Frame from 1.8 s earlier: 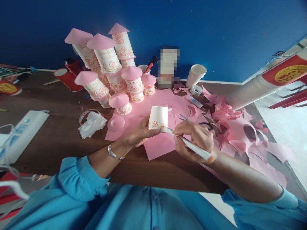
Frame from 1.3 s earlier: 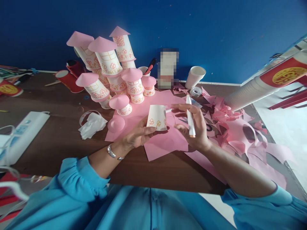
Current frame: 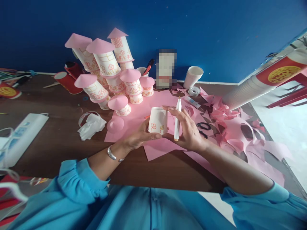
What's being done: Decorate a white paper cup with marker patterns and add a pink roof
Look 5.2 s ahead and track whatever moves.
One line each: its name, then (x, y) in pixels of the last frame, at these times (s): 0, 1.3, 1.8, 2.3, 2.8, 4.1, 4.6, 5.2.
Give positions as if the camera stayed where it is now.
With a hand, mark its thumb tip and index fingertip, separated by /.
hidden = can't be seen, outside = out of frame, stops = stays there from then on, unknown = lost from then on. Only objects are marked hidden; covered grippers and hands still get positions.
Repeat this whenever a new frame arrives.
white marker with orange end: (177, 119) (190, 120) (186, 141) (182, 142) (181, 142) (184, 133) (190, 135) (188, 138)
left hand: (161, 136)/(164, 124) (160, 130)/(161, 114) (163, 130)/(165, 109) (164, 131)/(166, 108) (163, 132)/(164, 109) (156, 128)/(163, 114) (157, 128)/(164, 114) (156, 127)/(163, 110)
right hand: (161, 137)/(167, 109) (182, 122)/(177, 107) (173, 133)/(171, 133) (170, 135)/(168, 136) (168, 135)/(167, 136) (171, 130)/(172, 125) (174, 130)/(175, 127) (174, 131)/(172, 131)

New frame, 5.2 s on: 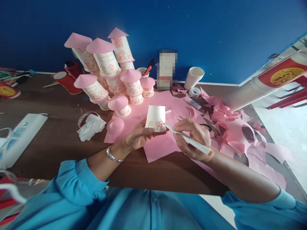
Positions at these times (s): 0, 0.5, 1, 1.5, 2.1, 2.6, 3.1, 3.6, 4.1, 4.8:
white marker with orange end: (189, 140) (186, 140) (189, 140) (188, 138) (182, 120) (189, 126) (190, 134) (188, 137) (189, 135) (184, 120)
left hand: (156, 129)/(163, 112) (156, 129)/(162, 112) (155, 129)/(163, 112) (156, 128)/(163, 114) (154, 130)/(166, 120) (159, 133)/(164, 122) (152, 127)/(162, 120) (153, 128)/(163, 113) (153, 128)/(162, 114) (149, 126)/(162, 115)
right hand: (175, 133)/(173, 133) (173, 133)/(172, 134) (175, 132)/(174, 133) (175, 133)/(173, 127) (162, 136)/(171, 109) (172, 136)/(178, 111) (178, 131)/(177, 129) (176, 133)/(175, 133) (176, 131)/(175, 131) (170, 135)/(171, 113)

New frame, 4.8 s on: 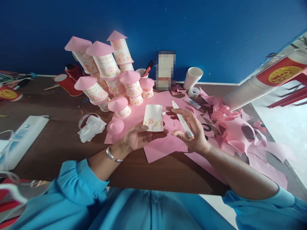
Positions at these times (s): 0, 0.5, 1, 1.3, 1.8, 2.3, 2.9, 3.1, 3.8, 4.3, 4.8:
white paper cup with flower drawings: (153, 118) (159, 120) (157, 119) (156, 120) (156, 120) (156, 120) (154, 117) (157, 119) (157, 123) stops
white marker with orange end: (183, 120) (178, 119) (192, 128) (188, 136) (184, 139) (186, 136) (186, 123) (178, 117) (177, 120) (178, 118) (202, 141)
left hand: (148, 127)/(161, 116) (157, 134)/(164, 117) (158, 132)/(163, 122) (160, 132)/(164, 121) (158, 132)/(162, 121) (157, 130)/(164, 119) (151, 127)/(161, 114) (150, 128)/(163, 116) (156, 136)/(166, 126) (157, 136)/(166, 125) (164, 139)/(169, 116)
right hand: (169, 135)/(170, 113) (163, 134)/(169, 112) (177, 130)/(177, 113) (176, 133)/(173, 130) (173, 135)/(171, 133) (175, 132)/(172, 131) (171, 132)/(173, 117) (163, 137)/(172, 109) (160, 138)/(168, 111) (164, 137)/(171, 110) (180, 138)/(179, 134)

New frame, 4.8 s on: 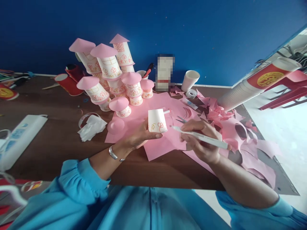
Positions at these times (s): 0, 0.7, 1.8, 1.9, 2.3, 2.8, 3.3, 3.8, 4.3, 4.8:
white marker with orange end: (201, 137) (188, 149) (189, 147) (192, 148) (187, 150) stops
left hand: (165, 137)/(169, 115) (167, 140)/(169, 122) (167, 140)/(169, 121) (167, 140)/(169, 119) (168, 142)/(167, 126) (170, 142)/(168, 124) (170, 142)/(168, 125) (170, 144)/(166, 131) (169, 141)/(167, 126) (169, 143)/(169, 120)
right hand: (180, 134)/(179, 131) (174, 141)/(172, 141) (175, 139)/(173, 140) (176, 140)/(174, 141) (173, 141)/(170, 142) stops

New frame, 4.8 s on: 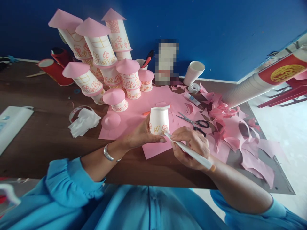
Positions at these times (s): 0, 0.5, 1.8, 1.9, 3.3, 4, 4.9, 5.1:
white paper cup with flower drawings: (159, 121) (160, 122) (160, 114) (159, 116) (158, 118) (159, 120) stops
white marker with orange end: (190, 151) (186, 151) (194, 141) (193, 142) (190, 150) stops
left hand: (169, 142)/(169, 116) (168, 144)/(165, 126) (159, 126)/(167, 111) (159, 127)/(167, 114) (166, 135)/(169, 108) (167, 136)/(170, 106) (167, 139)/(168, 107) (167, 139)/(169, 110)
right hand: (173, 140)/(171, 141) (171, 140)/(168, 142) (177, 134)/(177, 130) (176, 135)/(176, 132) (173, 140)/(171, 140) (171, 140)/(169, 140) stops

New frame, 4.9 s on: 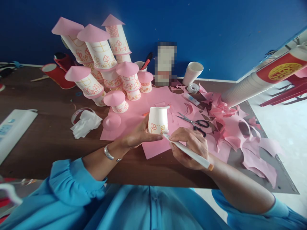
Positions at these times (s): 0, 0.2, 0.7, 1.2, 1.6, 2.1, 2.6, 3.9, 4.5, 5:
white marker with orange end: (188, 151) (187, 150) (186, 151) (197, 137) (190, 138) (188, 149) (188, 148) (186, 149) (195, 148) (195, 135)
left hand: (167, 138)/(168, 107) (167, 139)/(169, 110) (167, 141)/(167, 112) (165, 137)/(169, 107) (164, 136)/(170, 110) (166, 136)/(167, 106) (166, 137)/(168, 105) (168, 139)/(167, 113) (168, 139)/(167, 108) (165, 131)/(171, 107)
right hand: (172, 141)/(169, 142) (172, 140)/(169, 142) (171, 141)/(168, 143) (181, 129)/(181, 127) (176, 132)/(176, 128) (171, 139)/(169, 141) (172, 137)/(170, 140) (171, 138)/(168, 141) (176, 139)/(175, 138) (178, 129)/(179, 124)

